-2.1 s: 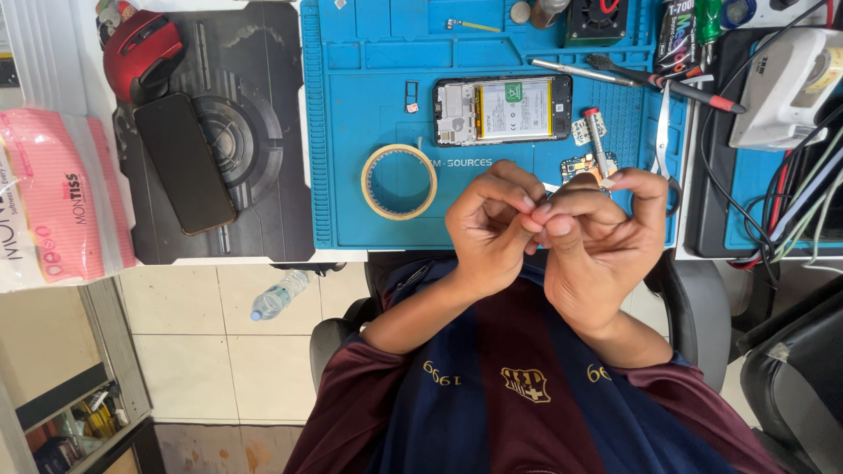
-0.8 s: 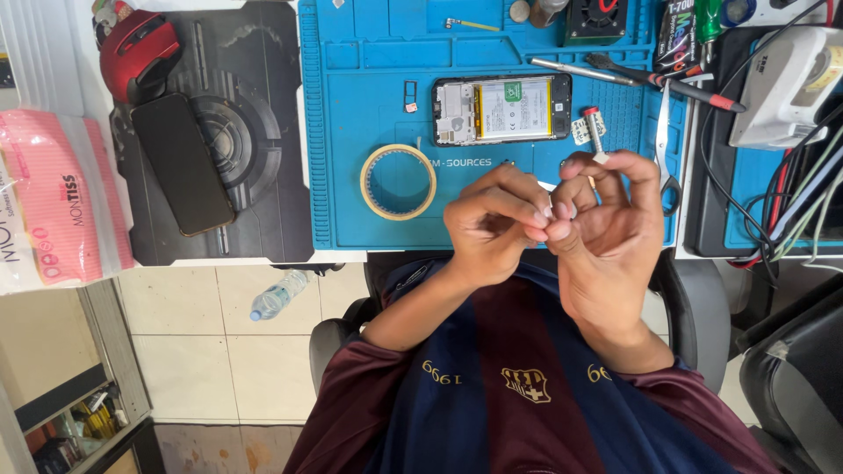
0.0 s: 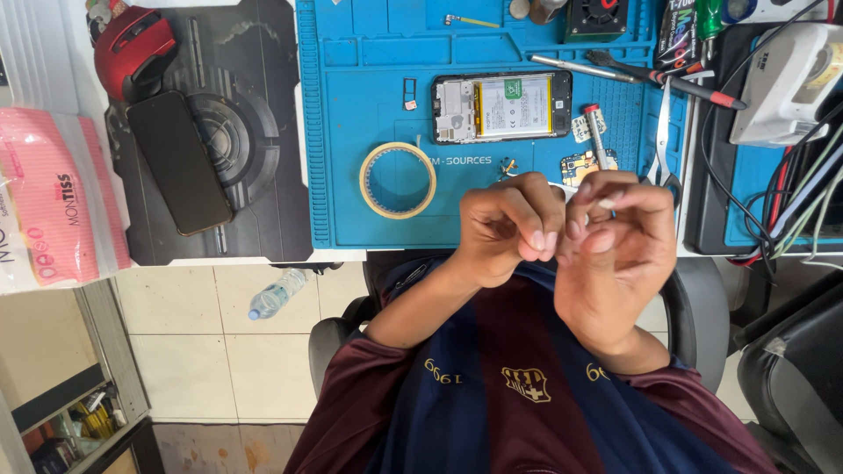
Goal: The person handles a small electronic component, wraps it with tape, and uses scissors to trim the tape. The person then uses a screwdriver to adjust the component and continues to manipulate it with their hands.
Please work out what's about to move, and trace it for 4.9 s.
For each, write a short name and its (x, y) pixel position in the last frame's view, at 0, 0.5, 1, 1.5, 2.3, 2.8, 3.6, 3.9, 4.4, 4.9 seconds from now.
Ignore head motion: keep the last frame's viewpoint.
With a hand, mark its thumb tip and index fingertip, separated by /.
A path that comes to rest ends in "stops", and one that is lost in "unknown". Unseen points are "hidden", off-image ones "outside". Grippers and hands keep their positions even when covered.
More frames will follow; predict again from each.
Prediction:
small piece of white tape: (606, 203) (581, 240) (640, 218) (646, 241) (639, 232) (617, 186) (573, 188) (575, 187) stops
left hand: (532, 253)/(537, 245) (529, 249)/(540, 235) (556, 246)/(560, 224) (542, 256)/(577, 212) (552, 208)/(557, 198) (552, 205)/(558, 195) stops
right hand: (593, 238)/(606, 209) (585, 250)/(595, 231) (573, 226)/(650, 217) (596, 218)/(661, 238) (576, 226)/(650, 224) (626, 196)/(623, 193) (572, 193)/(586, 190) (575, 193)/(587, 190) (574, 194)/(588, 192) (592, 192)/(591, 191)

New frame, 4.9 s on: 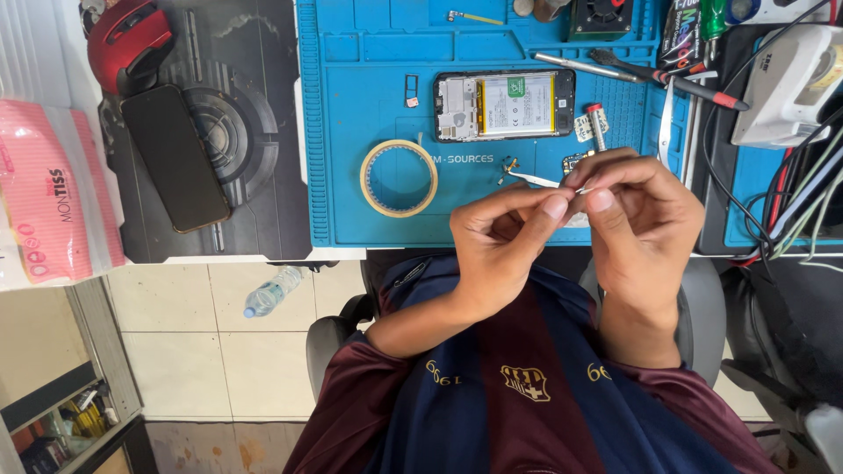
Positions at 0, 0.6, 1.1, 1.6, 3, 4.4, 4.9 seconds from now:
small flex cable component: (574, 194) (564, 197) (558, 201) (558, 200) (565, 192) (589, 264) (579, 236)
small piece of white tape: (582, 190) (572, 190) (574, 186) (572, 185) (573, 185) (595, 265) (581, 236)
left hand: (557, 205)/(564, 194) (548, 200)/(560, 188) (541, 193)/(563, 185) (543, 194)/(561, 186) (545, 198)/(564, 187) (586, 273)/(587, 248) (567, 243)/(570, 231)
right hand: (594, 194)/(593, 193) (585, 190)/(577, 191) (586, 185)/(577, 189) (588, 185)/(577, 191) (584, 186)/(578, 193) (604, 257)/(625, 250) (620, 253)/(624, 209)

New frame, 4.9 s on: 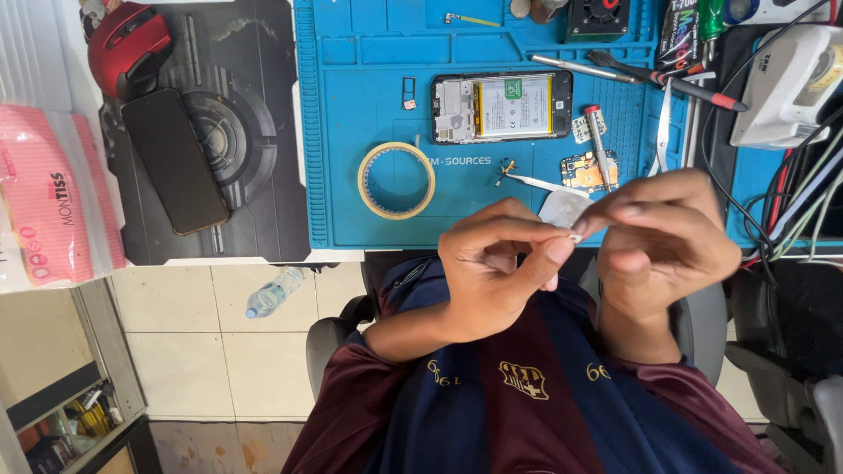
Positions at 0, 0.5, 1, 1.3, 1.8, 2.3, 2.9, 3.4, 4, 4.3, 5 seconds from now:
small flex cable component: (573, 237) (563, 208) (559, 172) (549, 156) (551, 141) (551, 141) (551, 150) (550, 161) (549, 156) (553, 155) (554, 153)
small piece of white tape: (576, 237) (567, 208) (561, 171) (551, 153) (558, 141) (556, 145) (553, 150) (550, 161) (550, 155) (555, 155) (557, 151)
left hand: (561, 244)/(564, 232) (556, 219)/(553, 200) (553, 180)/(543, 166) (542, 165)/(537, 151) (537, 159)/(533, 140) (542, 156)/(543, 138) (545, 157)/(538, 139) (544, 167)/(537, 152) (536, 163)/(527, 149) (543, 164)/(537, 146) (550, 164)/(541, 149)
right hand: (613, 254)/(618, 210) (573, 214)/(575, 207) (572, 163)/(569, 166) (571, 162)/(566, 148) (567, 146)/(560, 141) (560, 150)/(562, 137) (554, 154)/(561, 141) (553, 161)/(558, 150) (557, 158)/(560, 151) stops

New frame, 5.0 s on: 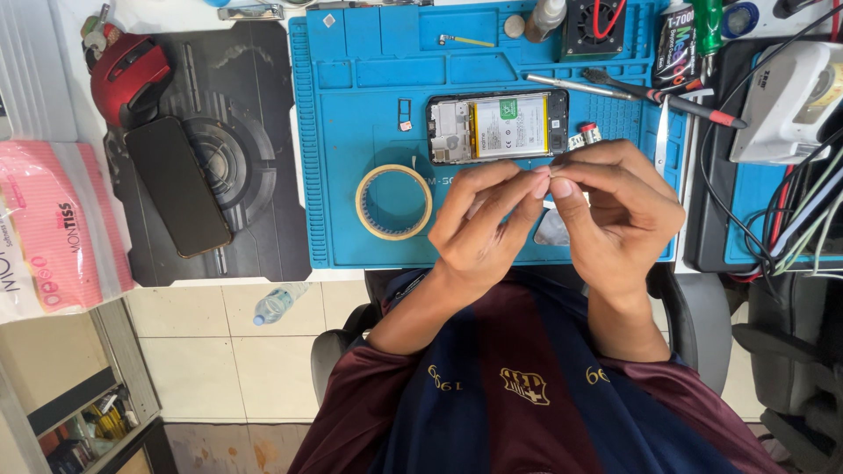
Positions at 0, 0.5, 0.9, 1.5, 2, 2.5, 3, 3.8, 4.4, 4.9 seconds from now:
left hand: (546, 182)/(536, 169) (538, 177)/(530, 166) (534, 179)/(527, 168) (539, 179)/(526, 168) (543, 182)/(528, 168) (543, 180)/(532, 169) (545, 185)/(539, 166) (545, 184)/(547, 160) stops
right hand: (553, 180)/(560, 165) (550, 175)/(554, 165) (555, 173)/(558, 165) (552, 178)/(556, 168) (551, 177)/(557, 169) (550, 178)/(556, 166) (558, 177)/(559, 167) (566, 173)/(560, 168) (564, 167)/(565, 164) (563, 165)/(561, 160)

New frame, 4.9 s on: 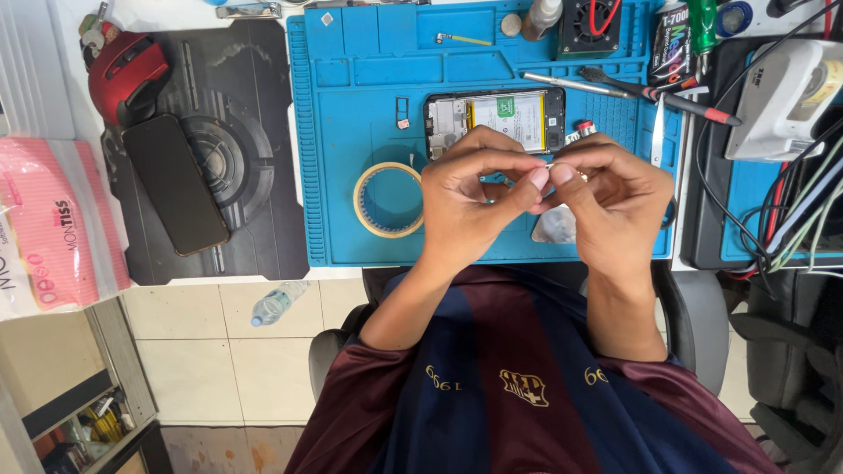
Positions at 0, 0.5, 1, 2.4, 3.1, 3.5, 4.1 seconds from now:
small flex cable component: (548, 167) (539, 168) (540, 162) (546, 187) (556, 200) (558, 212) (567, 215)
small piece of white tape: (548, 166) (539, 166) (541, 157) (578, 182) (585, 185) (579, 184) hidden
left hand: (542, 176)/(542, 158) (529, 172)/(529, 162) (527, 169)/(535, 150) (535, 198)/(530, 181) (536, 203)/(542, 185) (542, 210)/(545, 194) (537, 202)/(546, 200)
right hand: (558, 166)/(555, 161) (553, 168)/(544, 157) (552, 160)/(546, 155) (591, 180)/(587, 174) (606, 173)/(593, 179) (596, 176)/(583, 180) (599, 199)/(605, 186)

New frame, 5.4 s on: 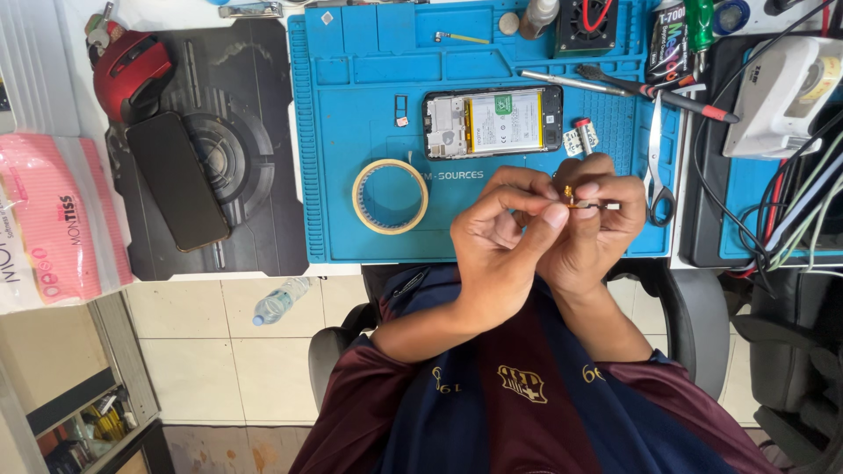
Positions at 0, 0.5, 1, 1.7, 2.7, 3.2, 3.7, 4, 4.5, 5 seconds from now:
small flex cable component: (582, 203) (577, 198) (575, 202) (581, 213) (586, 212) (581, 204) (589, 229) (591, 254) stops
left hand: (559, 215)/(553, 217) (552, 209)/(550, 215) (547, 209)/(543, 209) (553, 215)/(545, 216) (560, 214)/(549, 213) (544, 210)/(551, 189) (542, 237)/(554, 217) (549, 257)/(561, 251) (547, 250)/(563, 251) (553, 244)/(565, 249)
right hand: (579, 207)/(581, 194) (572, 204)/(578, 192) (574, 219)/(569, 200) (565, 223)/(575, 207) (576, 221)/(581, 202) (576, 211)/(570, 203) (574, 238)/(574, 225) (574, 257)/(578, 244) (574, 261)/(580, 244) (573, 264)/(582, 246)

